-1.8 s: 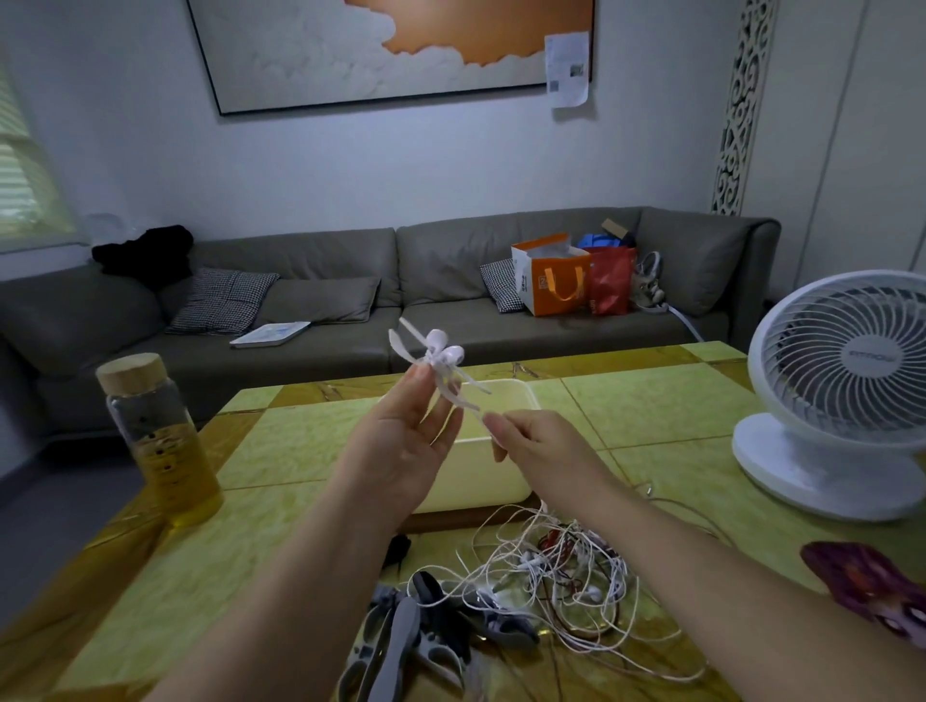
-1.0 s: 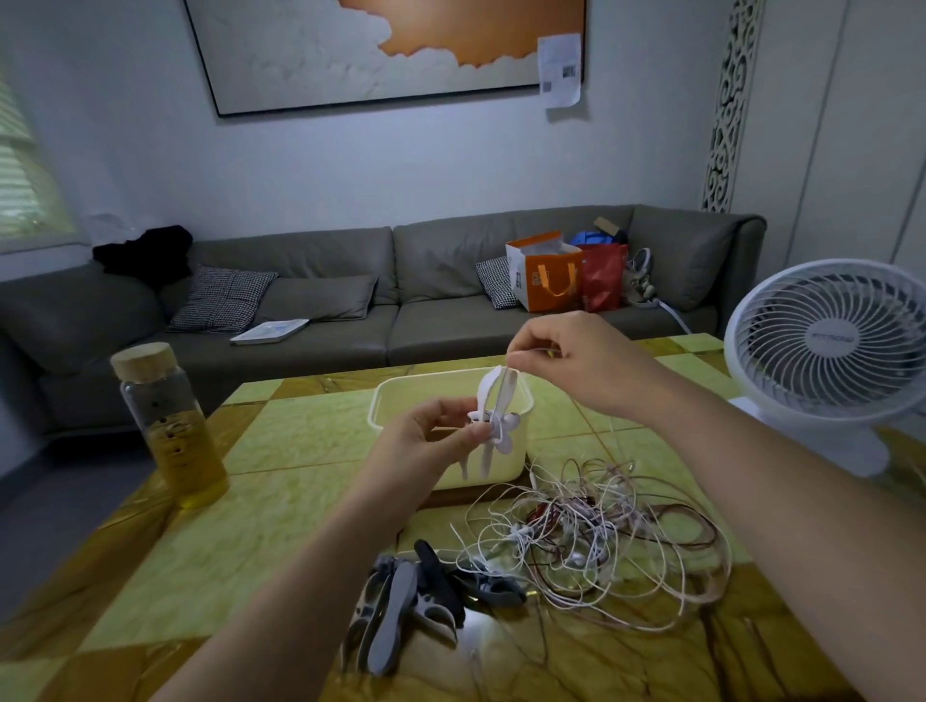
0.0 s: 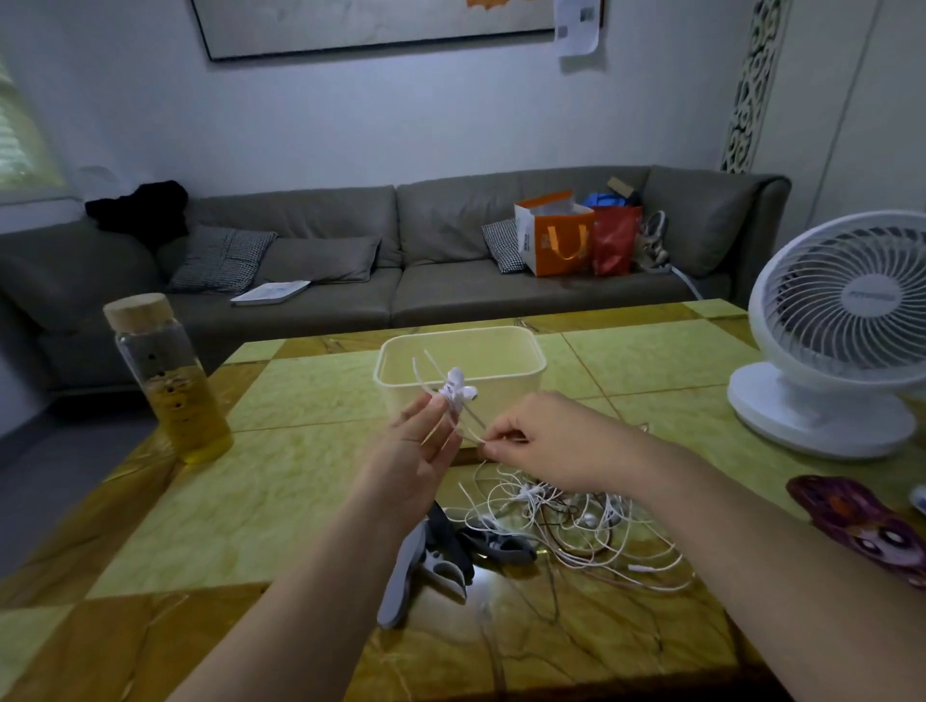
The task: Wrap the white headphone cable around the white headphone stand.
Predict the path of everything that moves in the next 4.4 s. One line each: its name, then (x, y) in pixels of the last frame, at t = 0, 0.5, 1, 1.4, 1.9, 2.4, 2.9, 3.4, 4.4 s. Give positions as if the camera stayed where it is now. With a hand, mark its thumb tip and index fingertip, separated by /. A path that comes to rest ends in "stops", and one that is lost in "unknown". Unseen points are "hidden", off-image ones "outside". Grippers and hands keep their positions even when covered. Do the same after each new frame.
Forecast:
white clip-shaped headphone stand: (446, 398) (513, 436) (486, 397) (451, 420) (506, 428) (531, 450) (463, 424) (499, 437) (439, 420)
white earphones with cable: (457, 389) (522, 443) (495, 389) (459, 412) (517, 436) (538, 466) (471, 415) (507, 443) (447, 412)
left hand: (450, 399)/(453, 390) (512, 443)/(518, 431) (485, 401)/(493, 385) (453, 421)/(460, 413) (510, 439)/(508, 421) (524, 461)/(532, 450) (462, 420)/(479, 412) (500, 447)/(496, 435) (443, 419)/(454, 409)
right hand: (477, 444)/(482, 471) (540, 356)/(521, 364) (497, 424)/(486, 443) (482, 453)/(489, 478) (513, 402)/(513, 410) (526, 414)/(525, 426) (475, 447)/(467, 464) (504, 416)/(508, 426) (482, 446)/(472, 458)

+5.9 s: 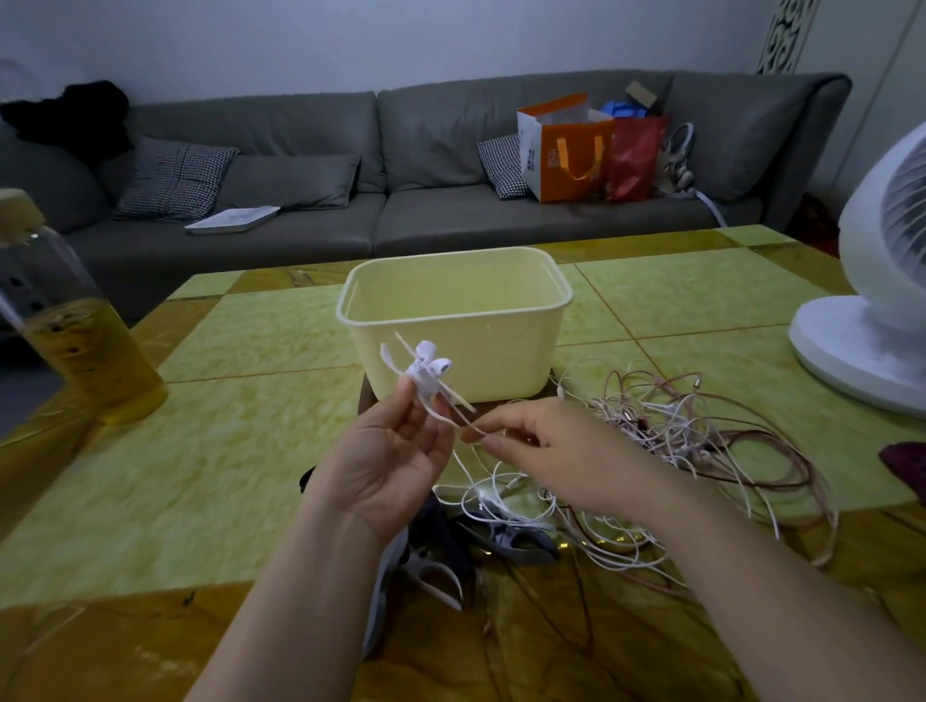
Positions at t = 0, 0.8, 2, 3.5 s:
white clip-shaped headphone stand: (420, 381) (539, 445) (483, 397) (491, 392)
white earphones with cable: (427, 369) (551, 463) (496, 403) (490, 410)
left hand: (422, 372)/(443, 370) (537, 454)/(538, 433) (487, 401)/(480, 389) (523, 426)/(523, 374)
right hand: (472, 434)/(454, 440) (541, 360)/(545, 376) (503, 402)/(503, 432) (531, 352)/(520, 370)

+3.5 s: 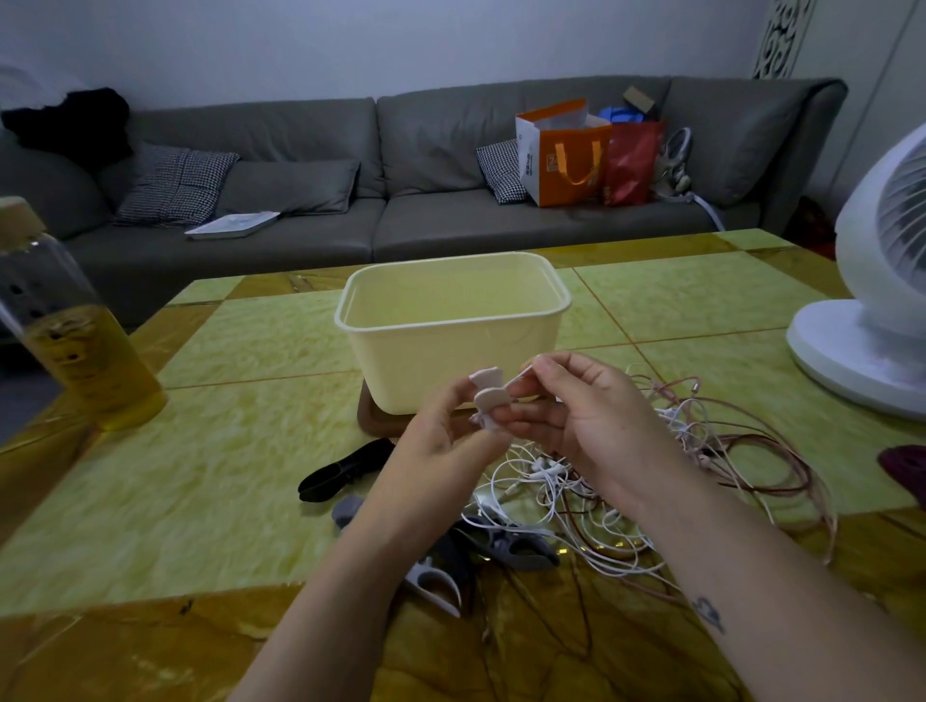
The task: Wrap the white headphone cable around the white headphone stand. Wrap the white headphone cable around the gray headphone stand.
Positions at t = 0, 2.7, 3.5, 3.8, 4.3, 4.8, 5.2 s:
white clip-shaped headphone stand: (489, 398) (470, 425) (473, 422) (481, 409) (487, 401) (490, 383) (500, 267)
white earphones with cable: (488, 415) (472, 414) (489, 419) (469, 400) (475, 395) (485, 393) (497, 268)
left hand: (520, 432)/(520, 380) (447, 379)/(481, 379) (484, 395)/(501, 397) (487, 387)/(501, 343) (507, 396)/(512, 332) (496, 410)/(473, 335) (429, 343)/(408, 291)
right hand: (529, 358)/(517, 376) (489, 409)/(474, 394) (483, 404)/(476, 401) (487, 396)/(489, 354) (488, 400)/(471, 352) (510, 377)/(507, 340) (515, 273)/(529, 275)

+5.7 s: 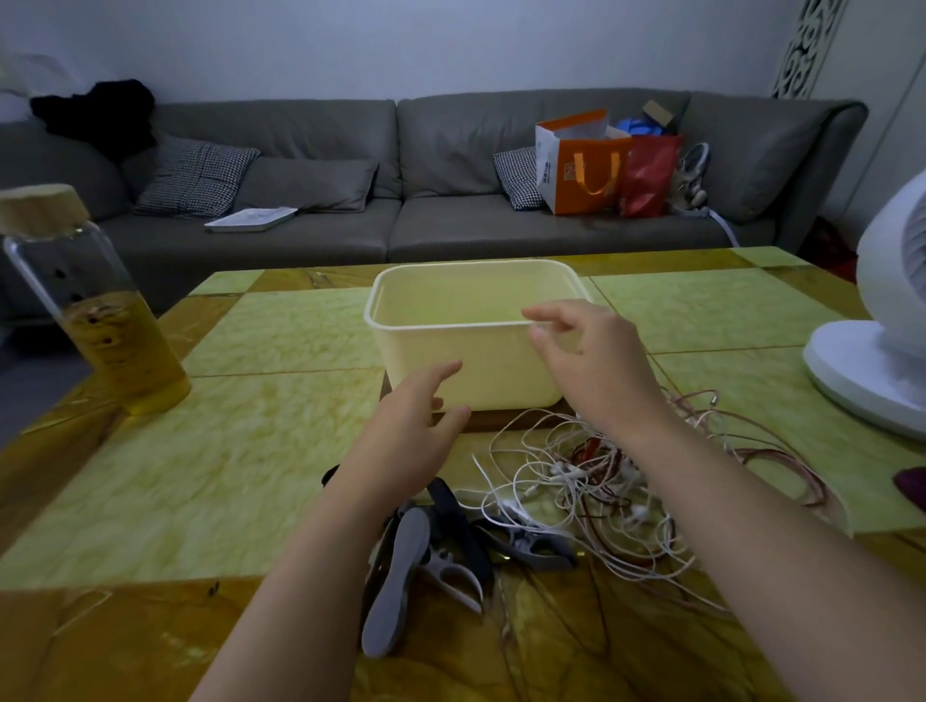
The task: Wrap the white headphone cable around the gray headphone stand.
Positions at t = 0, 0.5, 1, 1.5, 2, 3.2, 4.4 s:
tangle of white and pink cables: (615, 485) (615, 485) (615, 485) (676, 493) (683, 506) (670, 479) (665, 478)
white earphones with inline remote: hidden hidden hidden hidden (604, 462) (628, 353) (536, 411)
gray clip-shaped headphone stand: (531, 546) (531, 546) (496, 499) (489, 524) hidden (487, 513) (487, 513)
light gray clip-shaped headphone stand: (395, 579) (395, 579) (373, 569) (377, 554) (382, 536) stops
left hand: (469, 401)/(462, 348) (453, 518)/(449, 486) (409, 499)/(412, 465) (482, 476)/(494, 441) (554, 495)/(542, 482) (475, 330)/(499, 331) (468, 360)/(505, 416)
right hand: (530, 322)/(520, 300) (518, 511)/(504, 507) (508, 506)/(514, 495) (550, 451)/(540, 431) (621, 470)/(630, 462) (696, 363)/(670, 374) (671, 377)/(657, 386)

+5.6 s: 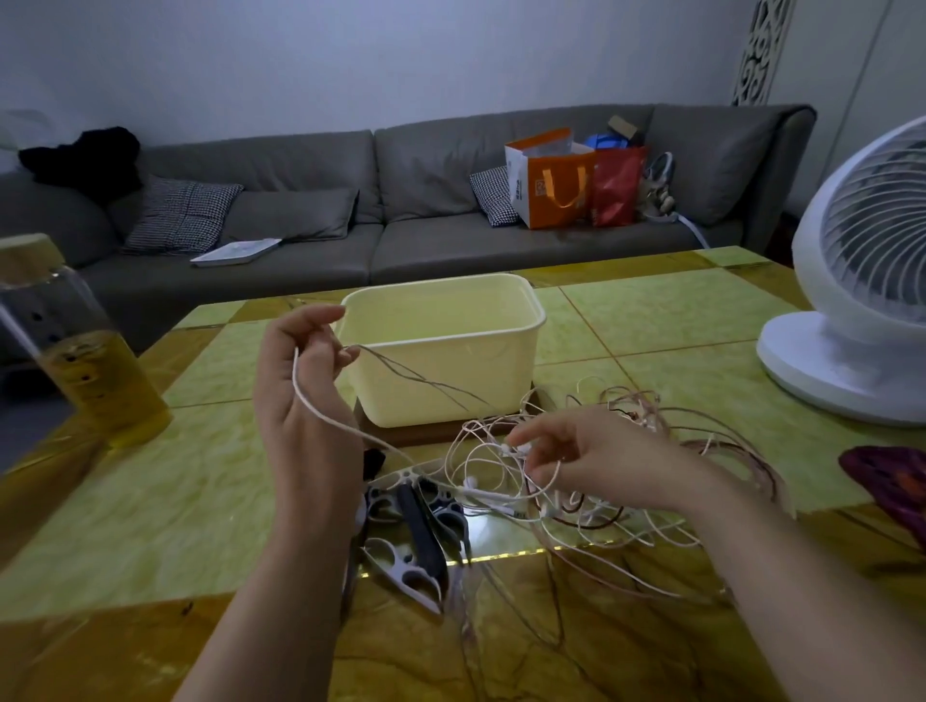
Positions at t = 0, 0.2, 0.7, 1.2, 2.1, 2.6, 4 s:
tangle of white and pink cables: (600, 485) (584, 465) (584, 465) (584, 465) (592, 428) (619, 399) (652, 373)
white earphones with inline remote: (362, 391) (376, 379) (414, 388) (424, 388) (435, 205) (417, 88) (479, 219)
left hand: (324, 339)/(348, 315) (358, 375)/(392, 340) (376, 374)/(399, 362) (394, 386)/(407, 372) (349, 169)/(345, 105) (267, 137)/(340, 179) (347, 223)/(351, 300)
right hand: (527, 473)/(496, 440) (533, 509)/(479, 438) (444, 393)/(434, 382) (451, 380)/(447, 393) (573, 236)/(551, 268) outside/(546, 50) outside/(596, 6)

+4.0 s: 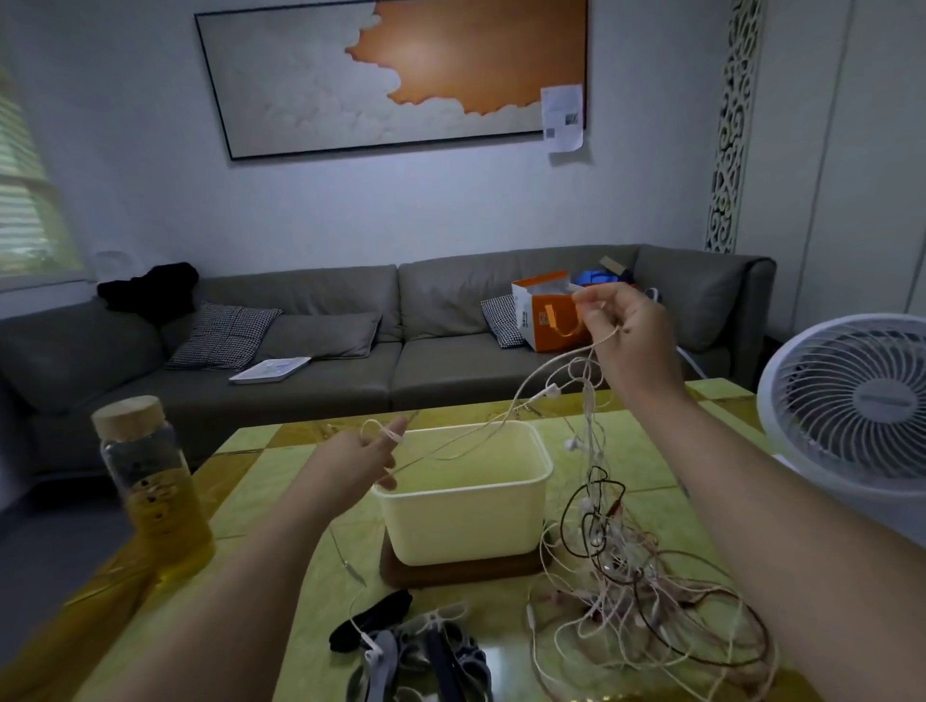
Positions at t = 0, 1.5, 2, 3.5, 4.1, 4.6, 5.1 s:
tangle of white and pink cables: (622, 572) (620, 603) (632, 597) (632, 598) (639, 597) (629, 605) (636, 595)
white earphones with inline remote: (499, 415) (500, 470) (515, 460) (522, 451) (512, 421) (524, 439) (509, 456)
left hand: (401, 412)/(397, 464) (457, 403)/(475, 436) (450, 393)/(462, 382) (495, 444)/(497, 450) (424, 430)/(447, 436) (415, 440)/(411, 451) (367, 443)/(394, 453)
right hand: (587, 292)/(573, 294) (586, 397)/(561, 397) (584, 370)/(565, 368) (555, 433)/(561, 446) (617, 371)/(619, 382) (674, 392)/(664, 394) (639, 380)/(638, 415)

